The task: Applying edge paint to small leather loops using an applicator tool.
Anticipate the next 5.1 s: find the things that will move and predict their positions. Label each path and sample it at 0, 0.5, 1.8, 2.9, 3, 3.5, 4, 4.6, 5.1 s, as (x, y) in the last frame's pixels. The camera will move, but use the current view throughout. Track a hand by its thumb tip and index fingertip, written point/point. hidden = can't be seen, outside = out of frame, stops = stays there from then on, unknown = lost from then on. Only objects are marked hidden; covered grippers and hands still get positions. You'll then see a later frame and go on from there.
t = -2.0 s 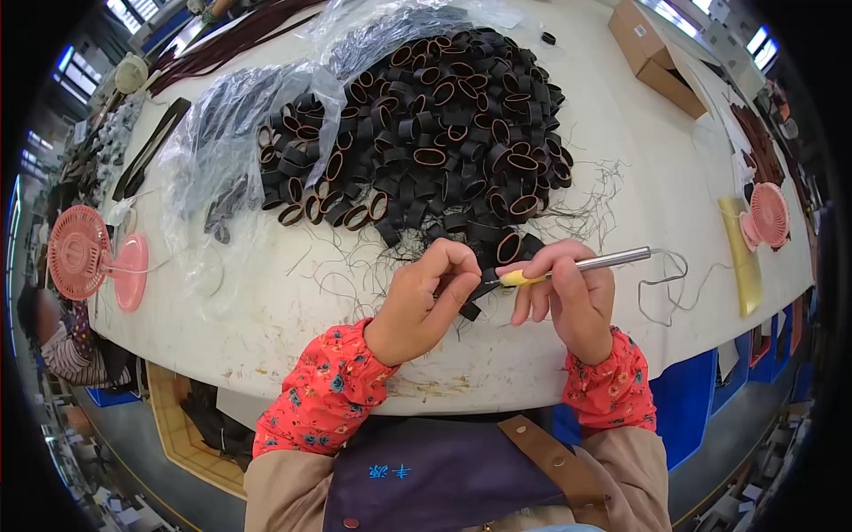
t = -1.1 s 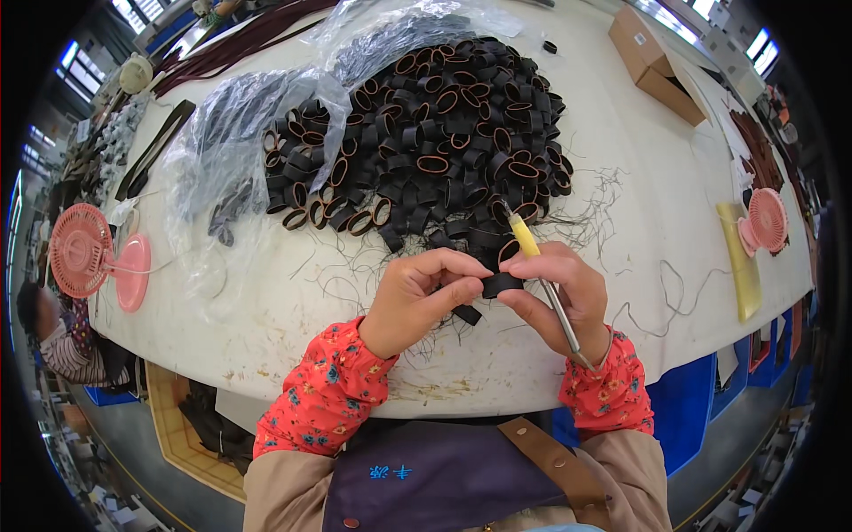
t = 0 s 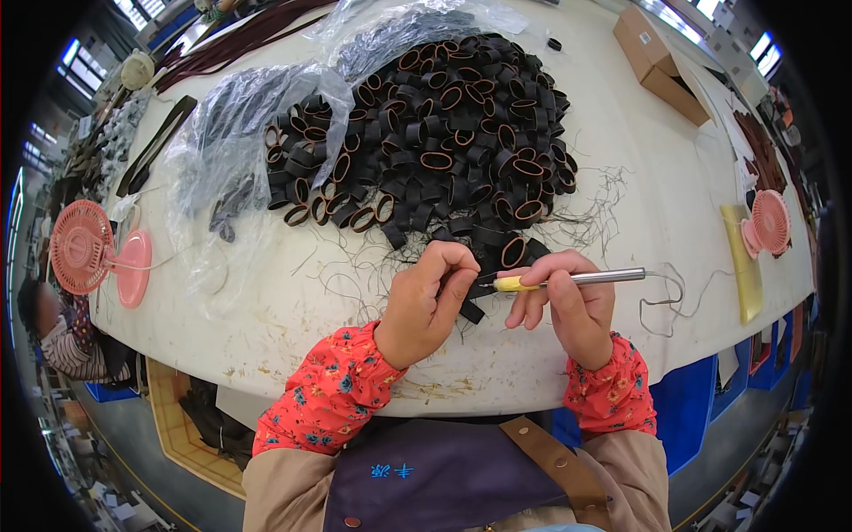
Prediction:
metal pen tool with yellow tip: (564, 279) (561, 278) (531, 271) (543, 262) (545, 251) (569, 271) (550, 263) (540, 270) (541, 268)
black leather loop: (479, 286) hidden (486, 281) (499, 272) (490, 265) (480, 257) (482, 264) (498, 266) (501, 272)
right hand: (559, 277)/(529, 276) (552, 275)/(522, 275) (504, 290)/(504, 270) (528, 269)/(526, 248) (534, 259)/(528, 232) (564, 267)/(539, 258) (541, 268)/(530, 251) (512, 279)/(522, 265) (520, 279)/(524, 258)

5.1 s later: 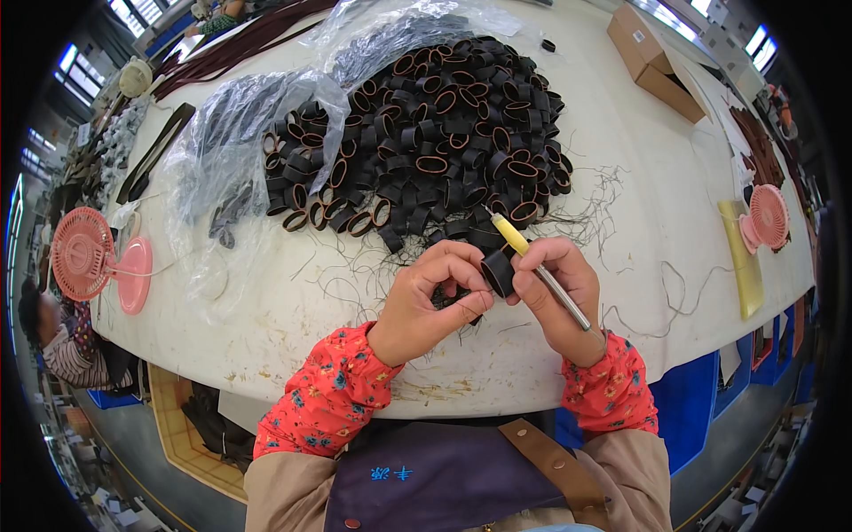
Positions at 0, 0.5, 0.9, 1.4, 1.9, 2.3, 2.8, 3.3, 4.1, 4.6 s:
metal pen tool with yellow tip: (538, 269) (574, 265) (566, 267) (533, 250) (557, 251) (530, 266) (543, 255) (548, 251) (514, 273) (524, 269)
black leather loop: (498, 274) (472, 251) (476, 256) (485, 264) (511, 255) (482, 275) hidden hidden hidden hidden
black leather loop: (474, 318) (474, 318) (474, 318) (474, 318) (474, 318) (474, 318) (474, 318) (479, 306) (464, 295) (471, 281)
left hand: (485, 300)/(478, 294) (468, 277)/(458, 270) (469, 281)/(463, 273) (474, 288)/(470, 280) (438, 281)/(480, 261) (482, 293)/(480, 267) (327, 155)/(317, 134) (475, 329)/(486, 312) (469, 268)/(472, 271) (467, 284)/(466, 267)
right hand: (516, 280)/(521, 260) (569, 260)/(548, 248) (562, 260)/(537, 255) (517, 260)/(509, 233) (526, 258)/(533, 237) (502, 281)/(509, 262) (520, 262)/(519, 247) (526, 257)/(524, 244) (491, 291)/(489, 272) (494, 296)/(500, 272)

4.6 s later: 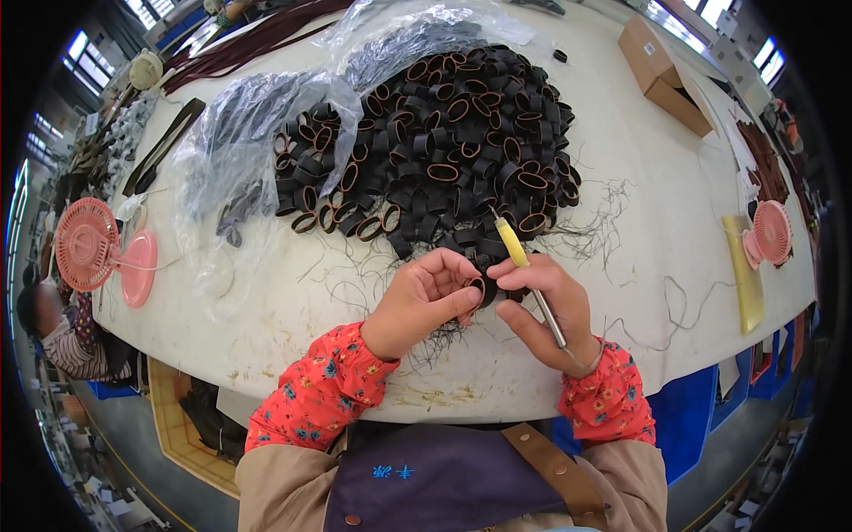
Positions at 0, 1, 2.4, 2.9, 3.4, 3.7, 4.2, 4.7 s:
metal pen tool with yellow tip: (531, 279) (529, 287) (563, 284) (560, 286) (561, 286) (561, 286) (529, 285) (541, 289)
black leather loop: (482, 291) (487, 280) hidden (483, 300) (484, 300) (484, 300) (485, 301) (500, 292)
right hand: (500, 305)/(508, 282) (510, 301)/(505, 285) (553, 278)/(524, 289) (549, 281)/(519, 292) (550, 279)/(519, 290) (549, 280)/(518, 291) (499, 306)/(500, 272) (504, 301)/(513, 273)

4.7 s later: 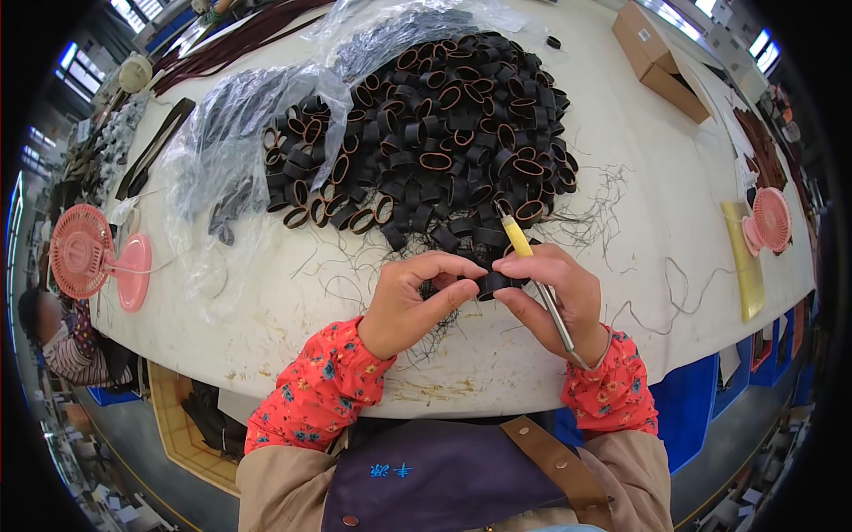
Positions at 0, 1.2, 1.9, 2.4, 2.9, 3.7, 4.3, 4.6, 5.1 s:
metal pen tool with yellow tip: (539, 279) (525, 285) (554, 281) (552, 280) (552, 281) (518, 282) (535, 275) (537, 270) (569, 267)
black leather loop: (497, 283) (475, 290) (472, 290) hidden hidden (472, 291) (488, 275) (493, 276) (468, 257)
left hand: (469, 286)/(475, 270) (459, 273)/(462, 271) (459, 278)/(457, 271) unknown
right hand: (501, 292)/(509, 264) (494, 302)/(500, 272) (540, 277)/(515, 278) (540, 276)/(512, 279) (539, 277)/(512, 279) (493, 298)/(491, 273) (507, 286)/(512, 269) (516, 282)/(519, 260) (561, 261)/(541, 249)

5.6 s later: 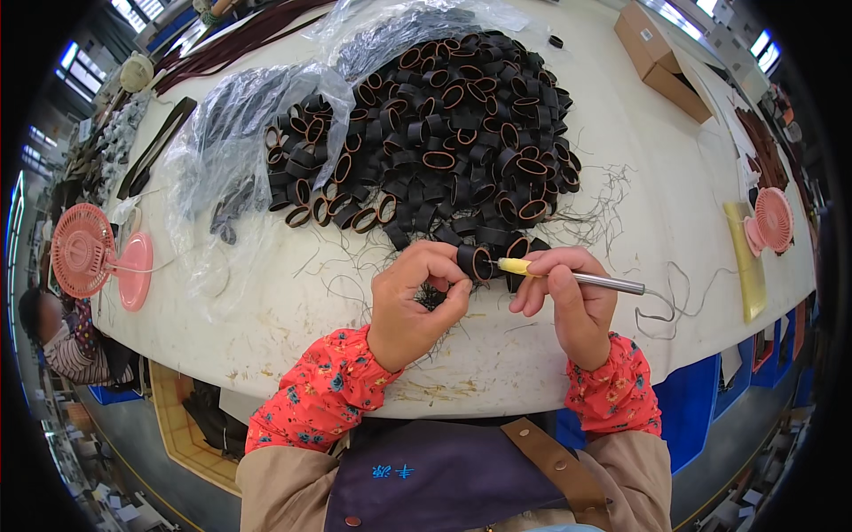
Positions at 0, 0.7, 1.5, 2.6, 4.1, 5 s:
metal pen tool with yellow tip: (566, 275) (537, 272) (533, 277) (568, 273) hidden (580, 265)
black leather loop: (475, 262) (493, 272) (491, 281) (473, 262) (474, 260) hidden
left hand: (464, 286)/(458, 279) (469, 301)/(480, 299) (480, 302)/(472, 295) (465, 283)/(457, 281) (467, 282)/(459, 277) (389, 222)/(376, 183)
right hand: (558, 271)/(534, 264) (507, 282)/(514, 263) (513, 288)/(515, 273) (560, 268)/(538, 263) unknown

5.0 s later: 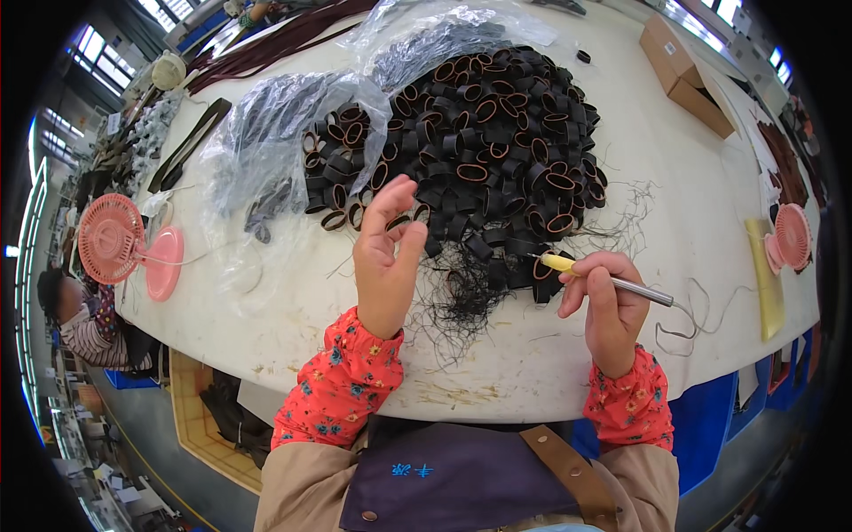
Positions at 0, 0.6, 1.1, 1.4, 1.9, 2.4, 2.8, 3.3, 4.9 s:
metal pen tool with yellow tip: (602, 277) (603, 274) (549, 289) (581, 268) (560, 279) (555, 285) (560, 284) (557, 290) (584, 291)
black leather loop: hidden (488, 274) (493, 291) (536, 271) (515, 281) (508, 297) (513, 279) (516, 283) (509, 294)
left hand: (423, 229)/(411, 191) (496, 289)/(499, 250) (499, 297)/(498, 277) (486, 278)/(486, 267) (499, 288)/(507, 273) (495, 287)/(500, 285) (497, 286)/(498, 265) (492, 291)/(497, 281) (498, 293)/(496, 287)
right hand: (596, 273)/(579, 266) (592, 272)/(577, 260) (517, 311)/(527, 283) (547, 282)/(557, 257) (532, 295)/(537, 269) (527, 298)/(530, 283) (527, 294)/(537, 280) (524, 300)/(534, 286) (572, 288)/(546, 290)

